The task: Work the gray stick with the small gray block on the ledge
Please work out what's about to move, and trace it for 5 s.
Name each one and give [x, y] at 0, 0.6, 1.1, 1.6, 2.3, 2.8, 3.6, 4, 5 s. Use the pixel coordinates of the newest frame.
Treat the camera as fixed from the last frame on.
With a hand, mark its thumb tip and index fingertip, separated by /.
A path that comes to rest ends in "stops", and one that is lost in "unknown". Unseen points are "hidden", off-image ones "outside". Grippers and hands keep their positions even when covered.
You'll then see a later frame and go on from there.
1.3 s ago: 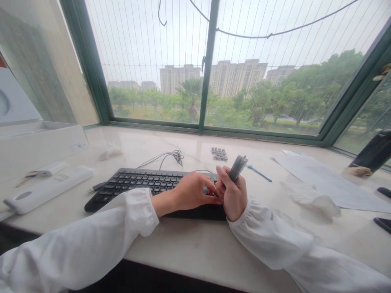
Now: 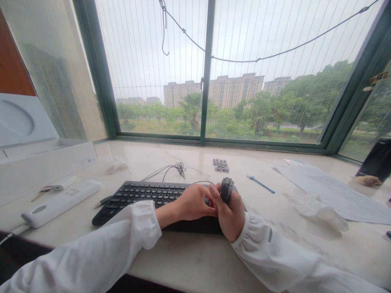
gray stick-shaped keycap puller: [226, 194] [223, 195] [239, 191] [220, 182] [219, 183] [232, 172] [231, 177] stops
small dark gray keycap: hidden hidden hidden hidden [207, 183] [203, 181] [212, 161] [215, 164] [215, 165]
left hand: [221, 212]/[215, 211] [219, 211]/[212, 210] [223, 208]/[219, 206] [209, 185]/[208, 184] [210, 188]/[208, 183] [204, 184]/[202, 182] [212, 162]/[211, 161] [215, 164]/[213, 163] [215, 165]/[214, 165]
right hand: [210, 187]/[214, 202] [209, 191]/[215, 207] [221, 179]/[229, 196] [212, 183]/[215, 186] [211, 183]/[214, 189] [232, 175]/[234, 178] [237, 184]/[237, 180] stops

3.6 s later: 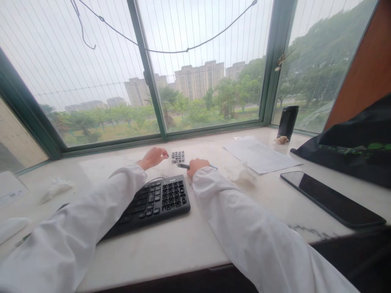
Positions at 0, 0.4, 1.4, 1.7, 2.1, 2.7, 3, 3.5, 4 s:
gray stick-shaped keycap puller: [185, 166] [185, 167] [185, 167] [185, 166] [185, 167] [187, 157] [185, 146] [175, 158] [172, 158]
small dark gray keycap: [167, 156] [173, 158] [173, 159] [174, 160] [173, 162] [173, 162] [173, 162] hidden hidden
left hand: [168, 157]/[168, 156] [172, 158]/[172, 158] [173, 159]/[173, 159] [173, 159]/[172, 158] [169, 158]/[168, 157] [159, 179]/[160, 180] [161, 184]/[161, 185] [159, 183]/[158, 183] [159, 183]/[158, 182]
right hand: [190, 171]/[191, 168] [190, 172]/[190, 169] [188, 172]/[191, 168] [189, 172]/[191, 169] [189, 172]/[191, 169] [185, 159]/[189, 162] [174, 145]/[179, 155] [169, 155]/[169, 164] [167, 156]/[167, 165]

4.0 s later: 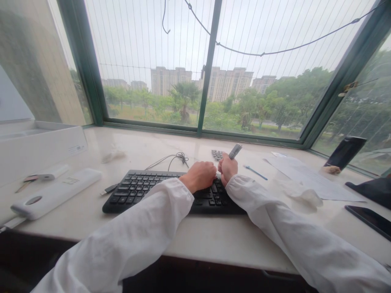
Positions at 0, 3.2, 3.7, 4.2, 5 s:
gray stick-shaped keycap puller: [232, 155] hidden [225, 155] [241, 149] [244, 151]

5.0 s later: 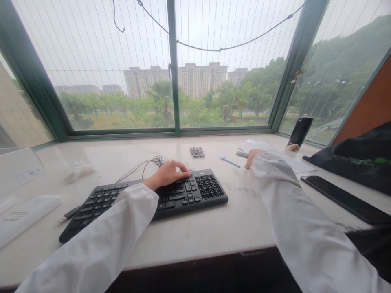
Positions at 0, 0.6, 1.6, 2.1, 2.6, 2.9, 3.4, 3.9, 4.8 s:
gray stick-shaped keycap puller: [213, 146] [217, 146] [200, 157] [202, 155] [205, 149] [206, 154] [206, 159] stops
small dark gray keycap: hidden [211, 157] [193, 165] [194, 163] [189, 161] [176, 156] [184, 147] [186, 149] [192, 146]
left hand: [191, 174]/[188, 175] [188, 161]/[186, 164] [197, 169]/[192, 163] [197, 168]/[194, 160] [192, 163]/[189, 161] [179, 158]/[177, 156] [186, 148]/[183, 148] [188, 150]/[186, 149] [194, 145]/[192, 145]

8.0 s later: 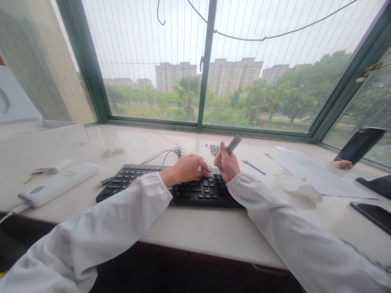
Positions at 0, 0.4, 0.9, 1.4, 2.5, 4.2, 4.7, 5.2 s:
gray stick-shaped keycap puller: [231, 147] [226, 151] [223, 151] [228, 152] [214, 161] [224, 158] stops
small dark gray keycap: hidden hidden hidden hidden hidden [200, 153] [206, 144] [206, 146]
left hand: [208, 174]/[208, 174] [209, 175]/[209, 175] [209, 175]/[209, 175] [210, 175]/[209, 174] [206, 174]/[204, 174] [200, 154]/[199, 152] [206, 145]/[205, 144] [206, 148]/[206, 145]
right hand: [222, 140]/[224, 156] [216, 144]/[218, 158] [212, 146]/[216, 159] [216, 146]/[220, 160] [201, 158]/[208, 171] [230, 164]/[230, 163] unknown

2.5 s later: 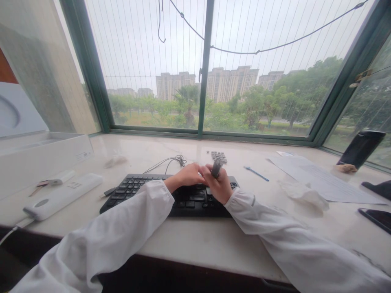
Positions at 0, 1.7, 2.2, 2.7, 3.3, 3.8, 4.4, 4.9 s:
gray stick-shaped keycap puller: [216, 169] [226, 165] [226, 167] [225, 168] [225, 169] [225, 169] [227, 158] [238, 157]
small dark gray keycap: hidden [202, 161] [207, 151] [207, 153] stops
left hand: [209, 182]/[207, 182] [202, 162]/[201, 160] [207, 152]/[207, 151] [207, 155]/[207, 152] [208, 155]/[208, 153] [208, 154]/[209, 152] [219, 167]/[216, 168] [216, 191]/[216, 187]
right hand: [203, 167]/[211, 179] [232, 171]/[232, 170] unknown

